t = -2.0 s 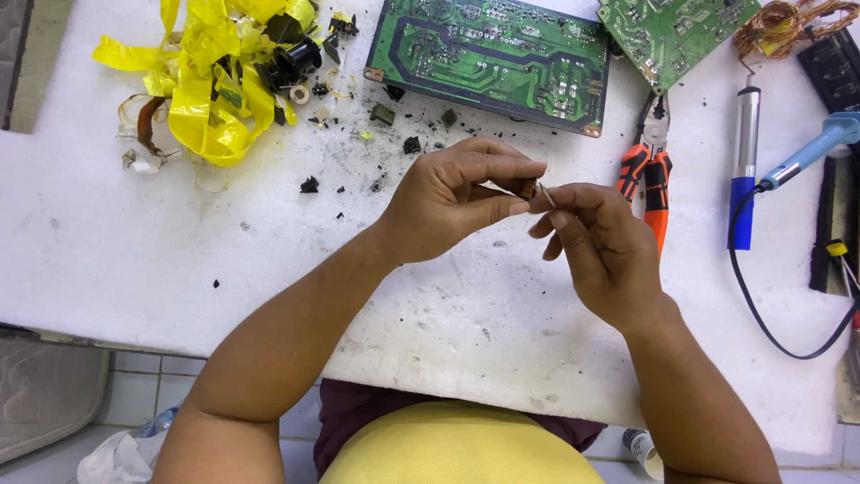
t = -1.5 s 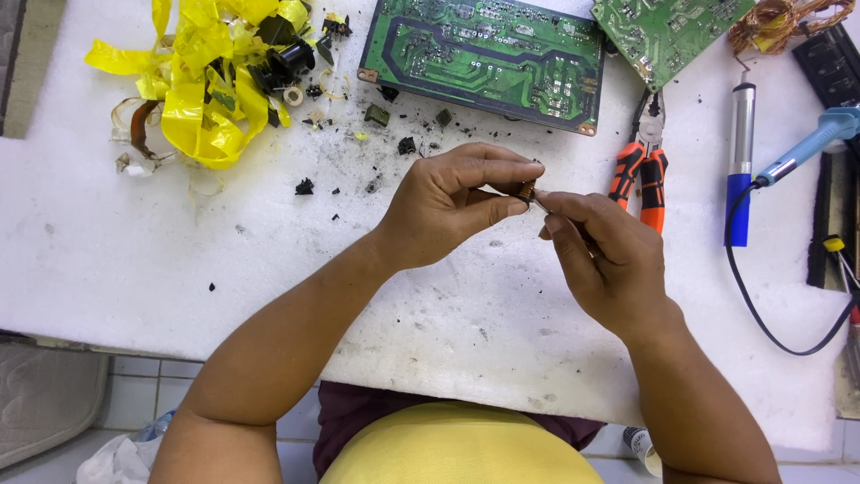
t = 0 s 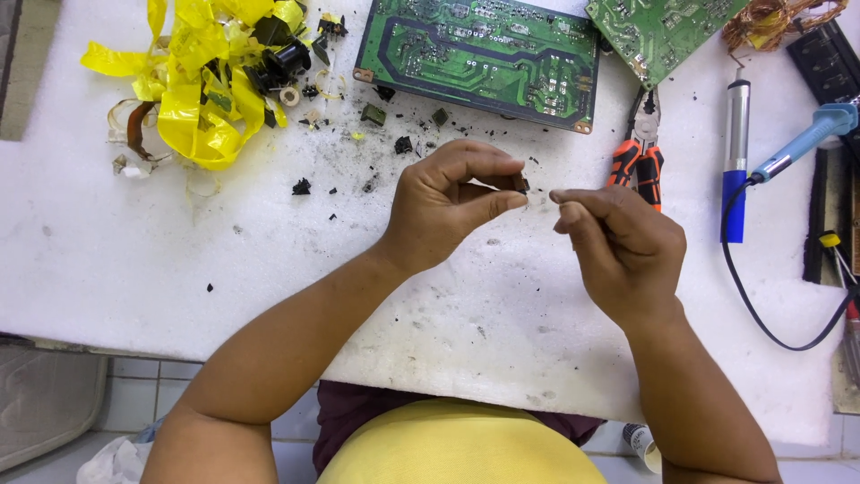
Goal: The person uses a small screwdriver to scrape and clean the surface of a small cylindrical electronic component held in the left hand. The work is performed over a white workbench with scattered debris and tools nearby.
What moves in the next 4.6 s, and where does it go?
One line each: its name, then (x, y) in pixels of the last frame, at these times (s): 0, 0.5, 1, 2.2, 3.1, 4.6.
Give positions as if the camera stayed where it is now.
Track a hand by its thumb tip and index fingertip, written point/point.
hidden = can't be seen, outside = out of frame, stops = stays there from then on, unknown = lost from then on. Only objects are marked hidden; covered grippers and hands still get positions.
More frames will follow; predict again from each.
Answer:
small screwdriver with black and yellow handle: (594, 253) (572, 269) (549, 270) (551, 265) (552, 262) (549, 275)
small cylindrical copper coil component: (519, 183) (510, 163) (516, 183) stops
left hand: (519, 201)/(518, 164) (513, 189)/(509, 139) (514, 195)/(511, 170) (517, 189)/(526, 165) (511, 181)/(518, 162) (513, 190)/(514, 171)
right hand: (568, 202)/(559, 202) (559, 227)/(557, 187) (544, 218)/(537, 172) (543, 219)/(534, 175) (544, 215)/(531, 168) (545, 209)/(532, 169)

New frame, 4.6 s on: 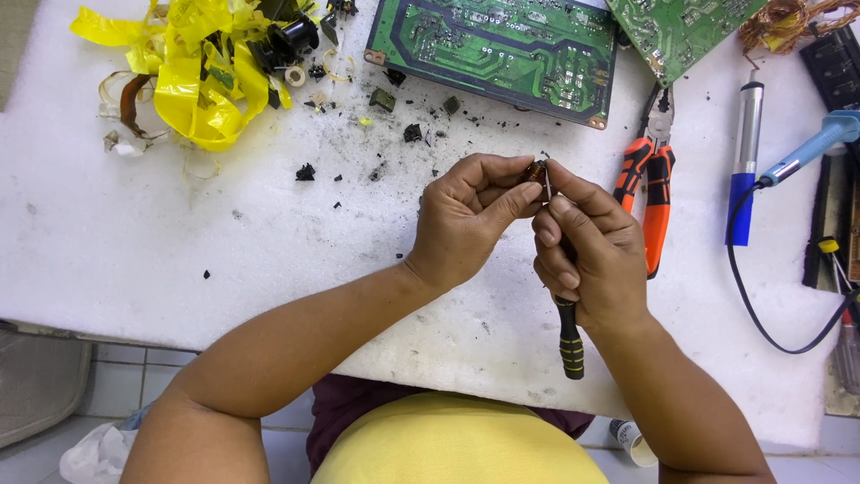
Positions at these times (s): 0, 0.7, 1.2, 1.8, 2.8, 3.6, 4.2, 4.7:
small screwdriver with black and yellow handle: (562, 273) (587, 263) (591, 267) (583, 268) (575, 265) (588, 266) stops

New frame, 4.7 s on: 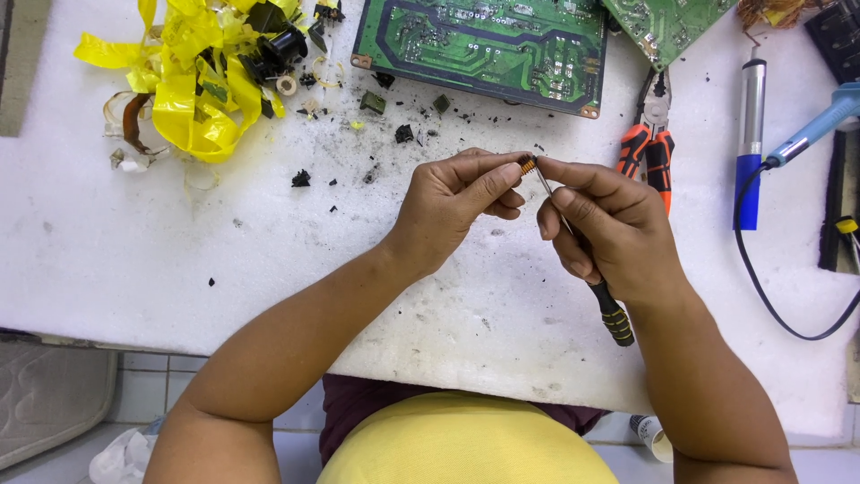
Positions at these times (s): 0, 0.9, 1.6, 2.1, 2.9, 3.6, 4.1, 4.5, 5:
left hand: (511, 168)/(526, 153) (521, 176)/(525, 146) (509, 166)/(523, 146) (512, 174)/(528, 154) (512, 171)/(528, 152) (514, 175)/(526, 149) (514, 177)/(534, 163) (510, 174)/(535, 165) (510, 176)/(536, 171)

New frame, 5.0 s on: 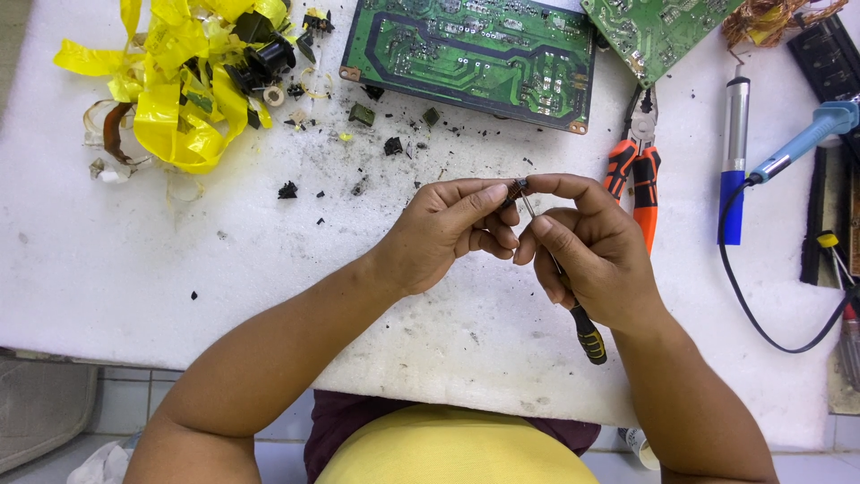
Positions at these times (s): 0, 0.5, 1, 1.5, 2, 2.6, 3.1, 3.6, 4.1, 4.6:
small screwdriver with black and yellow handle: (559, 274) (559, 274) (572, 270) (563, 276) (569, 260) (559, 265) (558, 269) (559, 270) (561, 272) (565, 273)
left hand: (497, 192)/(523, 187) (501, 192)/(524, 181) (502, 194)/(525, 185) (499, 190)/(524, 187) (494, 183)/(520, 178) (495, 184)/(519, 173) (499, 194)/(521, 171) (504, 200)/(521, 167) stops
right hand: (540, 222)/(529, 180) (542, 223)/(532, 183) (560, 208)/(543, 176) (542, 220)/(527, 177) (557, 202)/(538, 172) (539, 213)/(522, 173) (537, 218)/(526, 169) (536, 227)/(526, 173) stops

